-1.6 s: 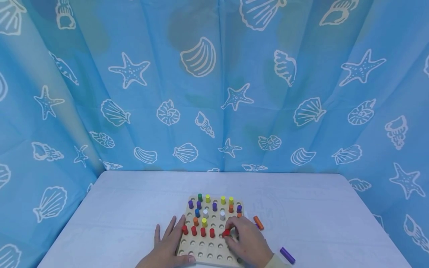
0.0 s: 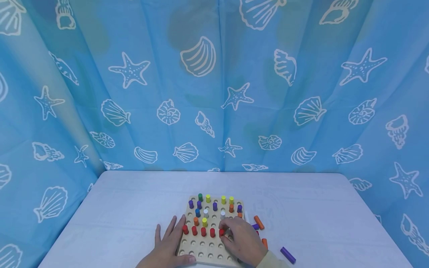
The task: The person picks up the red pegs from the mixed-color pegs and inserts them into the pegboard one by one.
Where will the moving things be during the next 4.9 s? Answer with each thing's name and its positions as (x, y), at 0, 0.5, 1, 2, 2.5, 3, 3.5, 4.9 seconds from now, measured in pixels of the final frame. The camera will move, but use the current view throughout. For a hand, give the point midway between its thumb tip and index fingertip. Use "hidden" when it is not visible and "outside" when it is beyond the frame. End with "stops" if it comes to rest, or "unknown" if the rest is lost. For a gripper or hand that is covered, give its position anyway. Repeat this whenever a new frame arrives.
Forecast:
right hand: (222, 231) (223, 232) (226, 228) (243, 220) (247, 221) (250, 226) (250, 229) (249, 230)

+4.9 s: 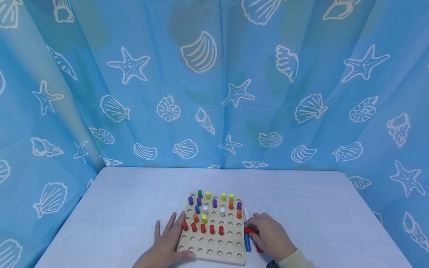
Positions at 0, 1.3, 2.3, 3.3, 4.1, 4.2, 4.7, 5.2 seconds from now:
red peg: (251, 231) (250, 227) (245, 224) (238, 223) (233, 228) stops
right hand: (248, 228) (247, 224) (243, 220) (238, 221) (234, 225) (234, 225) stops

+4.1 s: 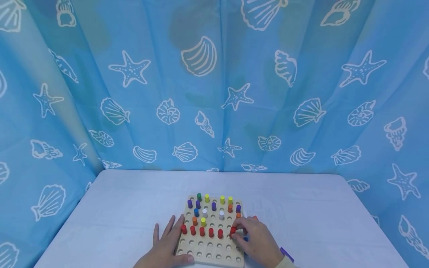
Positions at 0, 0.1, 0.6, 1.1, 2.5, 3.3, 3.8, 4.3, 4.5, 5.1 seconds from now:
right hand: (234, 228) (233, 228) (232, 229) (231, 231) (232, 231) (245, 219) (251, 220) (252, 223) (252, 224) (252, 235)

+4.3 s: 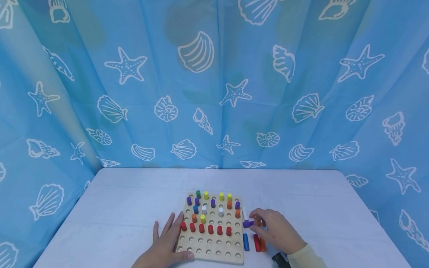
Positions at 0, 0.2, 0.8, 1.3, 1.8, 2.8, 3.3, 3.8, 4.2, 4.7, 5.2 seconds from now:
red peg: (257, 243) (257, 243) (257, 243) (257, 242) (255, 240) (251, 237) (251, 234) (252, 232) (252, 230) (251, 227) (249, 226)
right hand: (251, 220) (252, 221) (251, 231) (253, 238) (253, 238) (251, 235) (251, 233) (252, 230) (251, 228) (251, 225) (249, 224)

